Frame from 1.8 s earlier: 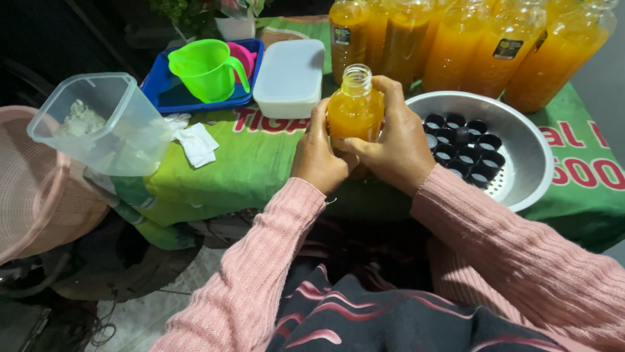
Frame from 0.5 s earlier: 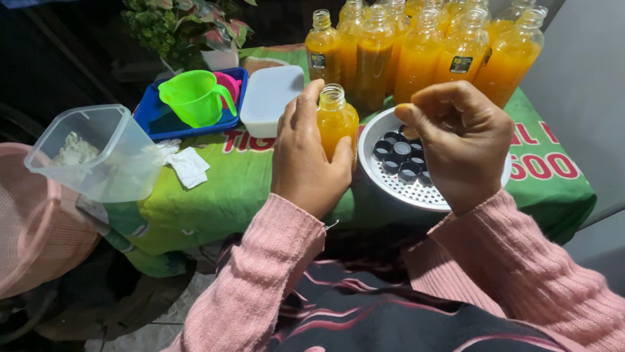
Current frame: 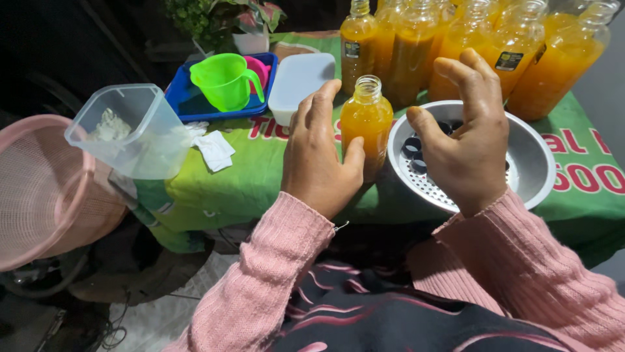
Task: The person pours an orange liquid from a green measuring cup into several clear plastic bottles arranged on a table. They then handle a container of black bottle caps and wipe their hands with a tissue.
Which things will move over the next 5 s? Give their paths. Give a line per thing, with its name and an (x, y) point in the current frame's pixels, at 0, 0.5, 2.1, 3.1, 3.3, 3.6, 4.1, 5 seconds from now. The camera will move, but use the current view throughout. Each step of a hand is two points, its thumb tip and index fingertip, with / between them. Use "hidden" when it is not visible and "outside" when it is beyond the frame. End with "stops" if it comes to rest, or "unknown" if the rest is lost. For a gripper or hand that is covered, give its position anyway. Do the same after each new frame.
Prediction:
left hand: (354, 139)/(333, 80) (362, 133)/(344, 78) (324, 3)/outside outside outside outside outside unknown
right hand: (414, 110)/(441, 69) (402, 105)/(435, 60) unknown

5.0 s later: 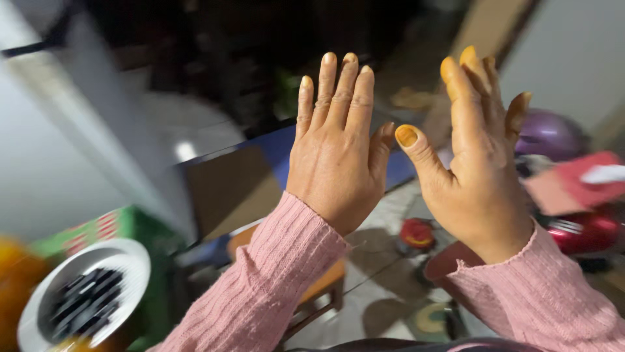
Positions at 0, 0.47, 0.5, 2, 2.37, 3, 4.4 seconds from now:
pink tissue box: (578, 186) (578, 186) (578, 186) (540, 139) (557, 159) (554, 157) (425, 124)
white tissue: (603, 174) (603, 174) (603, 174) (565, 103) (587, 131) (587, 116) (447, 82)
left hand: (385, 129)/(361, 68) (552, 128)/(542, 76) (553, 126)/(543, 74) (518, 122)/(513, 122) (531, 141)/(523, 135) (523, 148)/(530, 142) (426, 141)/(390, 128)
right hand: (406, 130)/(453, 64) (566, 131)/outside (568, 128)/outside (543, 149)/(565, 159) (549, 161)/(547, 175) (558, 145)/(572, 160) (456, 139)/(454, 131)

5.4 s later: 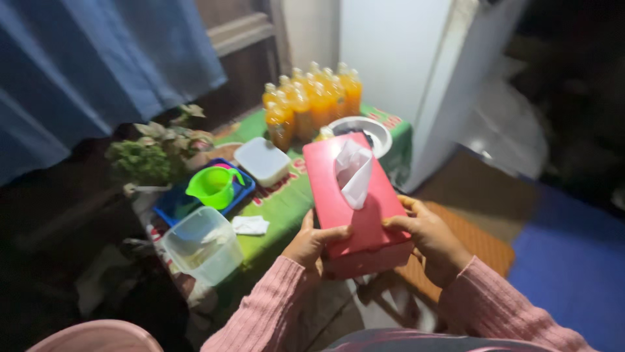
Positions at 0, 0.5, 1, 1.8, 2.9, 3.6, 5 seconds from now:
pink tissue box: (355, 205) (264, 177) (225, 133) (230, 131) (231, 128) (231, 122) (231, 122)
white tissue: (353, 173) (252, 154) (221, 116) (230, 121) (229, 123) (229, 110) (245, 97)
left hand: (352, 228)/(330, 198) (264, 192)/(247, 187) (225, 146)/(210, 154) (236, 139)/(216, 148) (236, 142)/(214, 143) (240, 119)/(232, 115) (227, 113)/(222, 116)
right hand: (389, 223)/(389, 203) (286, 173)/(282, 173) (249, 131)/(251, 143) (254, 134)/(255, 136) (261, 131)/(261, 127) (263, 97)/(261, 98) (248, 83)/(246, 87)

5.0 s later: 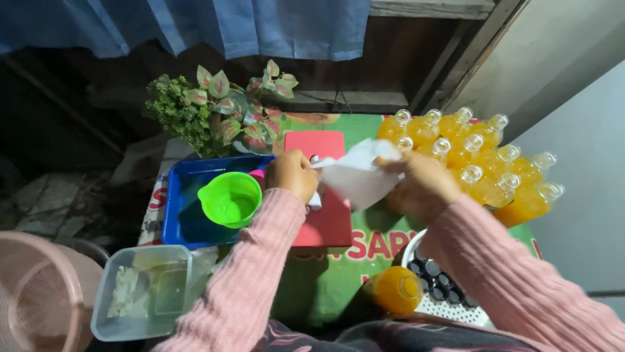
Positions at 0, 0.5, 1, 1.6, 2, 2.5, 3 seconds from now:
white tissue: (361, 173) (479, 124) outside outside outside outside outside
white tissue: (313, 196) (308, 121) (339, 212) outside outside outside outside
left hand: (316, 168)/(307, 165) (272, 70)/(273, 84) unknown
right hand: (385, 156)/(379, 152) (540, 142)/(535, 115) outside outside/(469, 307) (517, 331)/(522, 311) outside outside

